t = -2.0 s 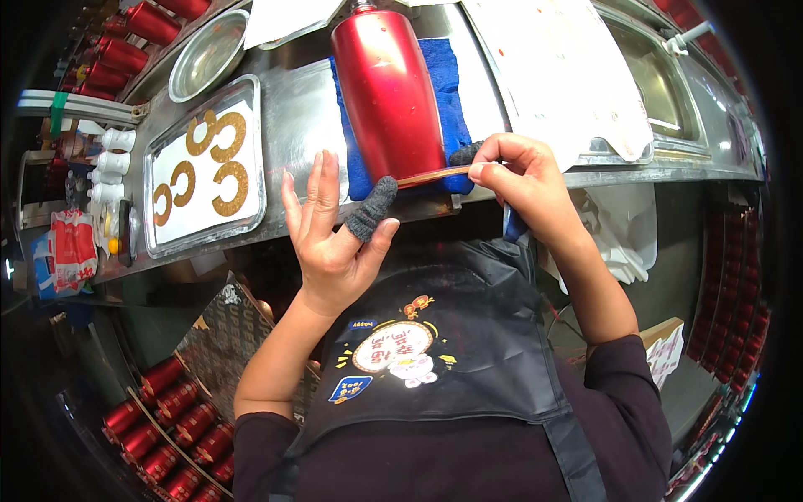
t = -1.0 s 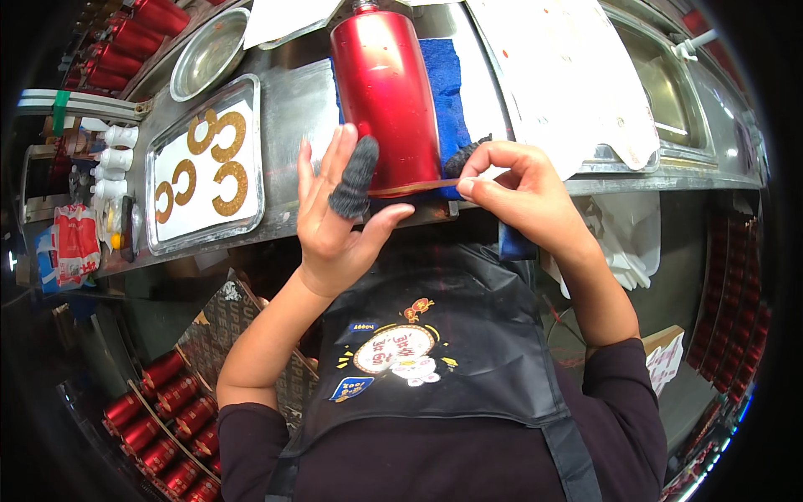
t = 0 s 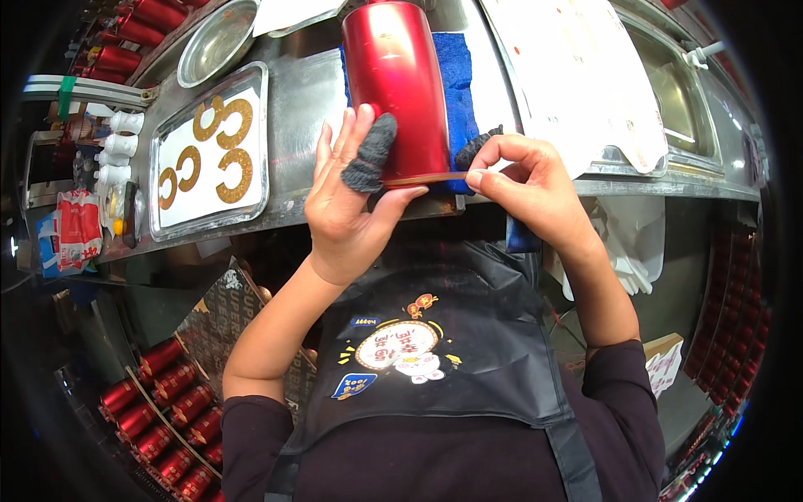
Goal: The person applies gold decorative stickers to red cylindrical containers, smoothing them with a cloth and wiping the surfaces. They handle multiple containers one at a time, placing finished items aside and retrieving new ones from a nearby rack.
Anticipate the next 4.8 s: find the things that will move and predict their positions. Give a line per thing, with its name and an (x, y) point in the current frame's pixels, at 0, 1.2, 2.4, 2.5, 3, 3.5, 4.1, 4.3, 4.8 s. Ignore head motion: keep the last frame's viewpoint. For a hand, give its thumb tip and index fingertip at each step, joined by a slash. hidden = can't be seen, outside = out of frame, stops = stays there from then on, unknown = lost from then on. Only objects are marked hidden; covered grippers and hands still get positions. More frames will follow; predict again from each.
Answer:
thin gold sticker strip: (424, 178) (423, 181) (446, 177) (443, 177) (426, 181) (417, 180) (421, 181) (429, 180) (414, 182)
blue squeegee card: (521, 236) (520, 238) (520, 231) (517, 231) (529, 242) (519, 227) (516, 234) (516, 231) (499, 232)
left hand: (414, 189)/(391, 130) (392, 217)/(375, 181) (407, 201)/(416, 182) (423, 191)/(429, 170) (391, 220)/(376, 185) (416, 194)/(441, 167) (394, 218)/(374, 182) (397, 208)/(395, 183) (401, 197)/(378, 149)
right hand: (472, 182)/(481, 187) (471, 179)/(478, 186) (473, 176)/(480, 180) (470, 177)/(477, 182) (482, 181)/(491, 187) (473, 175)/(479, 180) (470, 176)/(474, 183) (470, 176)/(474, 180) (457, 179)/(464, 184)

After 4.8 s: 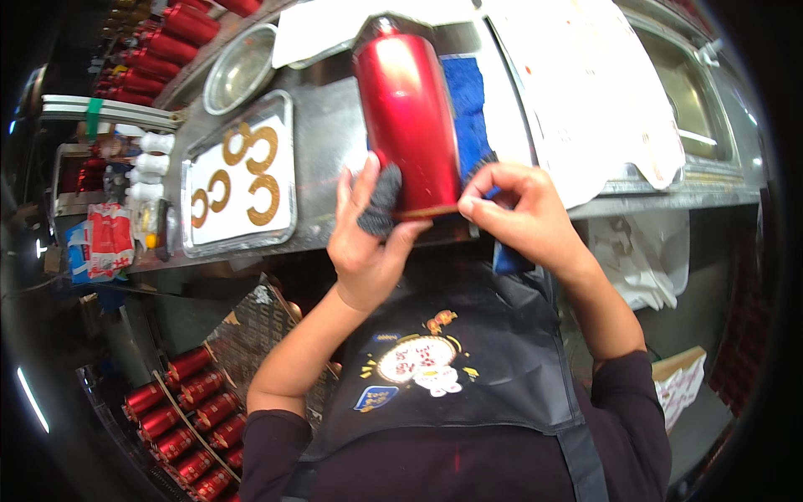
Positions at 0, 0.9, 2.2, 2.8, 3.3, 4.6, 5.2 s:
blue squeegee card: (509, 257) (512, 244) hidden hidden (464, 269) (463, 262) (485, 256)
left hand: (419, 223)/(394, 179) (443, 222)/(454, 199) (380, 210)/(377, 174) (396, 213)/(383, 173) (396, 235)/(366, 187) (414, 243)/(411, 217) (442, 232)/(422, 223)
right hand: (468, 207)/(476, 211) (476, 196)/(479, 197) (414, 216)/(461, 178) (420, 209)/(458, 176) (452, 201)/(465, 182) (443, 194)/(462, 172) (476, 195)/(470, 174)

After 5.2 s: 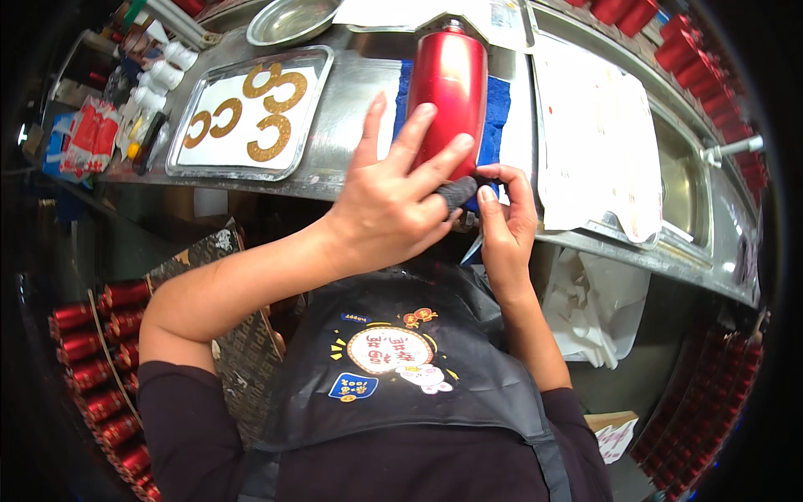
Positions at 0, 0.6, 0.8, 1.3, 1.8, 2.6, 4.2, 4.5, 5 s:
thin gold sticker strip: (442, 188) (435, 188) (423, 192) (440, 192) (437, 194) (438, 187) stops
blue squeegee card: (473, 250) hidden hidden hidden (655, 214) hidden hidden hidden hidden
left hand: (443, 213)/(429, 199) (435, 191)/(430, 128) (410, 194)/(398, 130) (432, 189)/(453, 138) (428, 196)/(450, 139) (395, 191)/(368, 125) (164, 144)/(137, 156) stops
right hand: (481, 192)/(481, 172) (465, 222)/(466, 198) (456, 229)/(465, 203) (437, 240)/(435, 215) (655, 189)/(656, 194) (664, 217)/(658, 217) (682, 223)/(684, 225) stops

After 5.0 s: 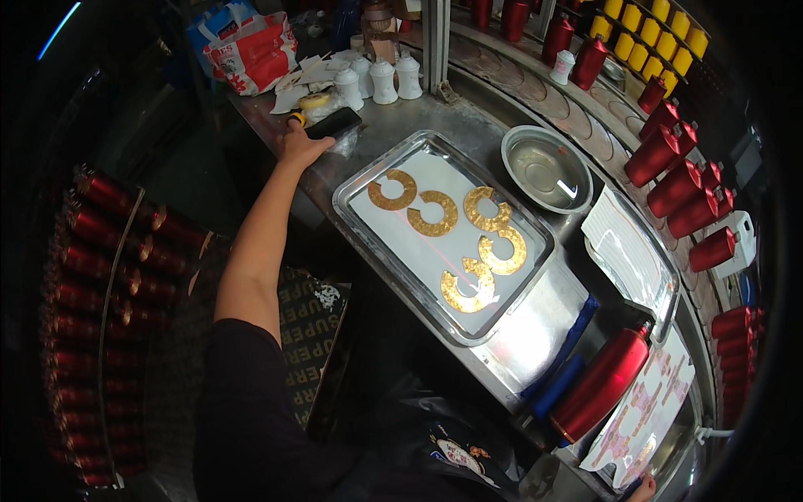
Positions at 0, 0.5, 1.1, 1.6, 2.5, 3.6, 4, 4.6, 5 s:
blue squeegee card: hidden hidden hidden hidden hidden (669, 472) (651, 482) (627, 392) hidden
clear decal with gold lettering: hidden hidden hidden hidden hidden (675, 432) (635, 442) (598, 381) (601, 391)
left hand: (331, 141)/(289, 122) (325, 145)/(288, 121) (317, 154)/(287, 122) (285, 133)/(275, 133) (369, 242)/(362, 253) (568, 351)/(582, 327) (595, 449)/(636, 397) (567, 403)/(572, 363) (542, 431)/(606, 358)
right hand: (650, 475)/(652, 474) (648, 476)/(649, 475) (652, 476)/(654, 474) (656, 479)/(657, 477) (663, 458)/(661, 460) (694, 433)/(694, 429) (664, 437)/(667, 428) (643, 349)/(645, 340) (576, 425)/(617, 396)

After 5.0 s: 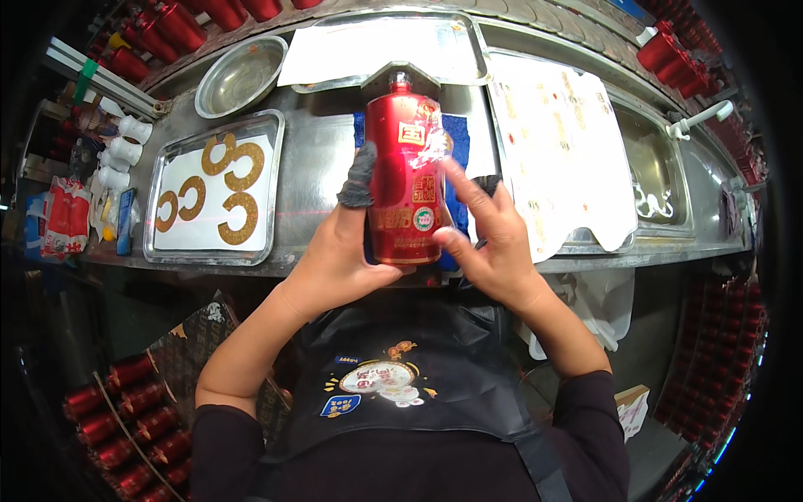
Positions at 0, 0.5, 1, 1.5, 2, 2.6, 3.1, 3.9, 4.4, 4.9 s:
left hand: (409, 272)/(376, 152) (394, 222)/(359, 154) (390, 220)/(354, 154) (374, 215)/(351, 157) (377, 212)/(346, 164) (389, 266)/(365, 212) (410, 263)/(366, 172) (398, 229)/(363, 167) (396, 231)/(373, 170) (402, 242)/(368, 167)
right hand: (438, 237)/(451, 168) (421, 213)/(419, 137) (427, 199)/(426, 117) (440, 230)/(457, 130) (415, 221)/(408, 147) (420, 227)/(416, 154) (428, 235)/(433, 153) (422, 229)/(426, 143) (424, 231)/(426, 148) (425, 231)/(420, 151)

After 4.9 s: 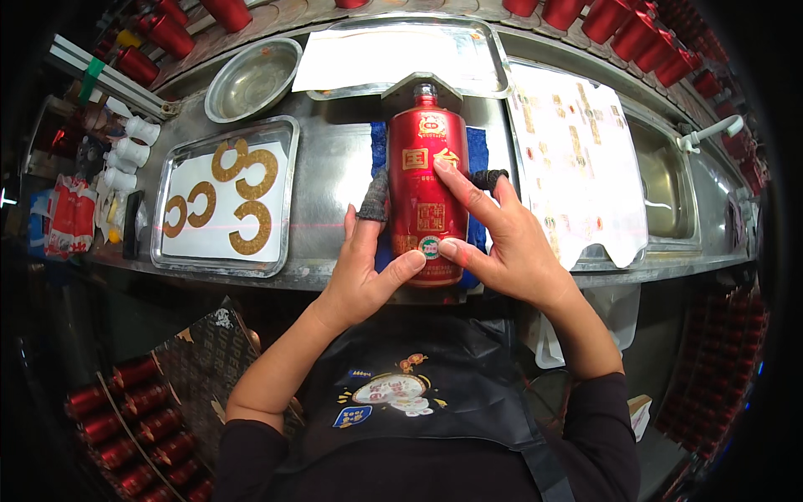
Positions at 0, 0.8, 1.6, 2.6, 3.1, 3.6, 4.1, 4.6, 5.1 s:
blue squeegee card: hidden (503, 281) (498, 289) (500, 291) (501, 291) (507, 287) (506, 288) (529, 214) (422, 82)
clear decal with gold lettering: (430, 200) (431, 196) (431, 196) (430, 197) (432, 194) (430, 194) (432, 192) (446, 198) (450, 199)
left hand: (420, 259)/(386, 180) (413, 244)/(408, 171) (419, 252)/(416, 174) unknown
right hand: (445, 249)/(442, 168) (457, 223)/(450, 159) (451, 234)/(446, 165) (449, 243)/(445, 169) (456, 230)/(451, 168) (455, 246)/(454, 163) (465, 247)/(468, 164) (526, 236)/(550, 185) (432, 113)/(418, 90)

